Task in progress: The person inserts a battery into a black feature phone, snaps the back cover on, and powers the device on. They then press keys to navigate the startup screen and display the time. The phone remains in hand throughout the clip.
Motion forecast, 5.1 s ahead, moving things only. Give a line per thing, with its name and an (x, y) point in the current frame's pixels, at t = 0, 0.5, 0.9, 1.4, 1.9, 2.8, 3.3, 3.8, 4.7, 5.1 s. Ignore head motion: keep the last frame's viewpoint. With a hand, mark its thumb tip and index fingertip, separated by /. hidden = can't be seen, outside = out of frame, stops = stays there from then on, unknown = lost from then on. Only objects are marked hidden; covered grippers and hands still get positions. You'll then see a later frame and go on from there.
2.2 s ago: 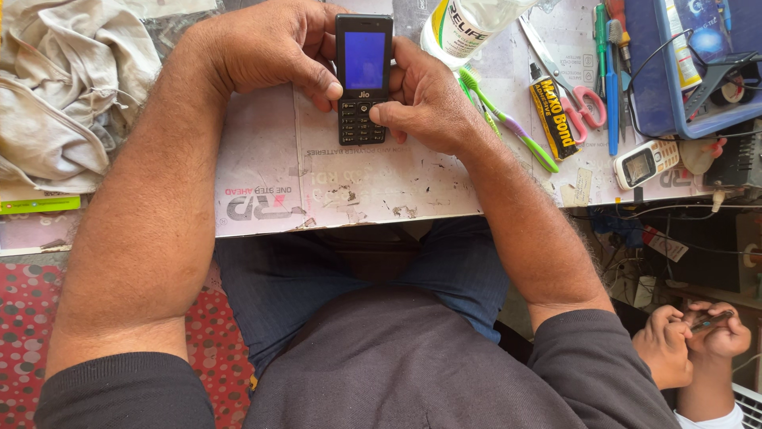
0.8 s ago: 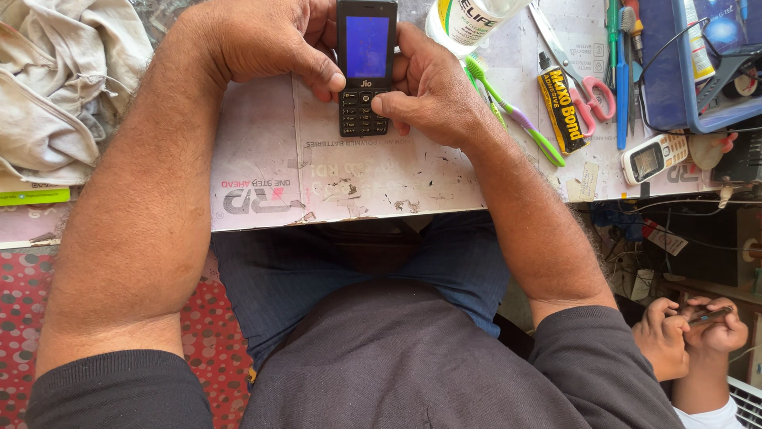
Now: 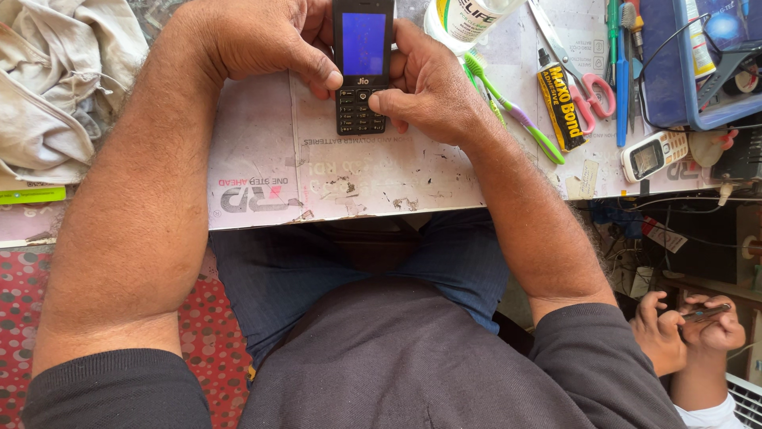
left hand: (337, 88)/(363, 50) (339, 94)/(366, 49) (343, 95)/(367, 52) (339, 96)/(368, 57) (343, 96)/(369, 55) (342, 103)/(374, 57) (343, 105)/(375, 60) (344, 103)/(375, 68) (341, 100)/(351, 75) (342, 100)/(356, 70)

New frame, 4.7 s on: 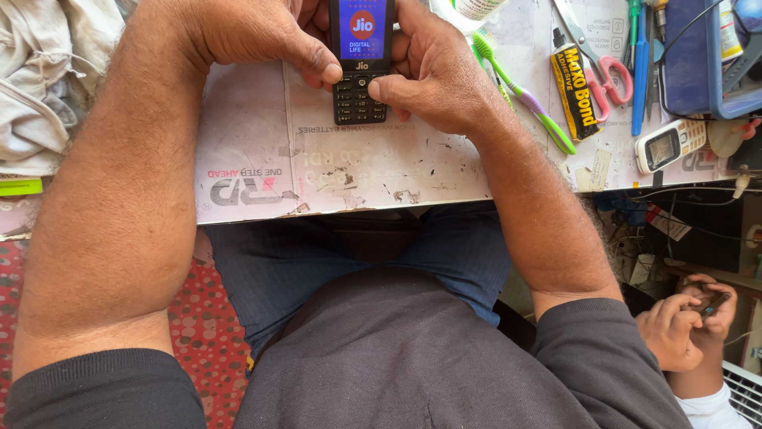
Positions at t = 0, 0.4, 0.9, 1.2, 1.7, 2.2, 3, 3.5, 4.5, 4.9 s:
right hand: (375, 86)/(367, 9) (375, 86)/(367, 8) (374, 85)/(366, 15) (374, 85)/(368, 20) (374, 86)/(364, 24) stops

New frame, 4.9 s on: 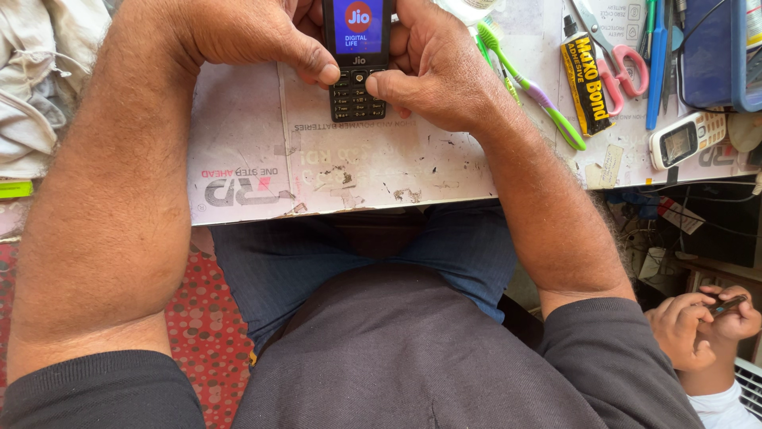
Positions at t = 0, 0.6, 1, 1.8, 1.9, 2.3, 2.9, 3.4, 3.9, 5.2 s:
left hand: (332, 75)/(340, 56) (335, 81)/(356, 45) (333, 77)/(343, 53) (335, 76)/(342, 54) (335, 76)/(344, 54) (335, 75)/(334, 58) (336, 78)/(331, 69) (339, 75)/(330, 71) (338, 76)/(334, 65) (337, 78)/(329, 76)
right hand: (371, 80)/(362, 19) (373, 83)/(361, 14) (373, 80)/(364, 15) (371, 81)/(357, 17) (372, 81)/(360, 19) (372, 82)/(360, 27) (373, 86)/(364, 39) (375, 87)/(363, 45) (375, 87)/(368, 47) (374, 86)/(367, 40)

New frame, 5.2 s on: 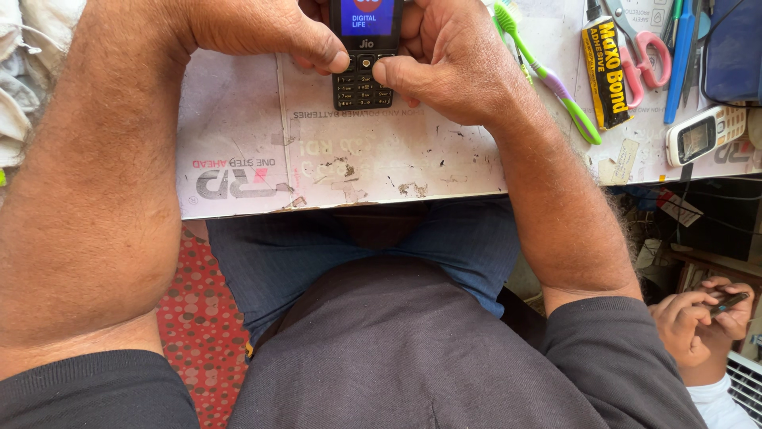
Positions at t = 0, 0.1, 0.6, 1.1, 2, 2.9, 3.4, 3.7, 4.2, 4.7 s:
black Jio feature phone: (366, 36) (365, 35) (365, 35) (365, 36) (366, 29) (366, 27) (361, 36) (362, 34) (363, 35) (429, 42)
left hand: (340, 61)/(330, 57) (340, 59)/(330, 56) (339, 58)/(330, 57) (340, 59)/(330, 55) (338, 65)/(347, 33) (329, 71)/(362, 3) (325, 85)/(381, 16) (326, 85)/(377, 10) (332, 84)/(385, 10) outside
right hand: (380, 69)/(373, 18) (379, 68)/(372, 19) (382, 71)/(373, 19) (383, 71)/(371, 26) (382, 69)/outside (384, 73)/outside (390, 81)/outside (390, 77)/outside (374, 92)/outside (455, 86)/(370, 27)

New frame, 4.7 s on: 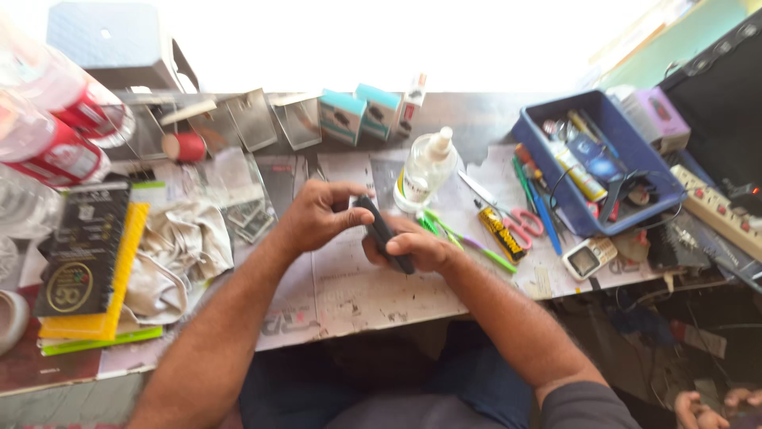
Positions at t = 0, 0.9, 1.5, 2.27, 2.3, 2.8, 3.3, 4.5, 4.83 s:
black Jio feature phone: (383, 234) (391, 210) (378, 222) (346, 213) (347, 214) (347, 216) (346, 213) (368, 213) (363, 195)
clear Relife bottle: (424, 170) (424, 170) (424, 170) (424, 170) (424, 170) (430, 171) (450, 141) stops
left hand: (373, 217)/(373, 196) (393, 208)/(391, 203) (368, 205)/(371, 184) (362, 188)/(356, 184) (361, 188)/(358, 190) (362, 213)/(359, 199) (355, 206)/(357, 193) (357, 234)/(377, 190) (356, 210)/(361, 179)
right hand: (393, 248)/(359, 231) (386, 236)/(377, 205) (377, 240)/(362, 211) (355, 251)/(360, 220) (357, 252)/(363, 220) (404, 169)/(452, 126) (434, 197)/(465, 174) (379, 248)/(388, 204) (365, 221)/(361, 186)

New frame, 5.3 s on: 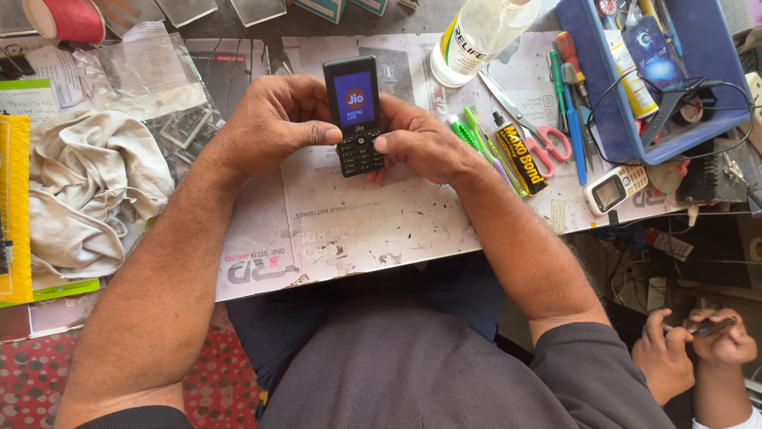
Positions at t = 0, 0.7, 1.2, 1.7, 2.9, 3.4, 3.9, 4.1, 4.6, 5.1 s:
black Jio feature phone: (356, 116) (339, 93) (344, 122) (360, 126) (336, 120) (348, 96) (343, 92) (352, 96) (354, 103) (353, 104)
left hand: (340, 136)/(347, 105) (346, 118)/(327, 52) (327, 78)/(352, 105) (335, 85)/(351, 115) (316, 90)/(316, 80) (340, 104)/(316, 52) (309, 67)/(319, 46) (321, 78)/(332, 61) (327, 84)/(335, 72) (327, 84)/(336, 75)
right hand: (379, 145)/(349, 107) (356, 145)/(352, 83) (357, 147)/(364, 118) (362, 140)/(376, 111) (346, 194)/(370, 156) (353, 146)/(368, 92) (375, 103)/(347, 97) (377, 110)/(348, 100) (377, 120)/(341, 105) (375, 126)/(342, 108)

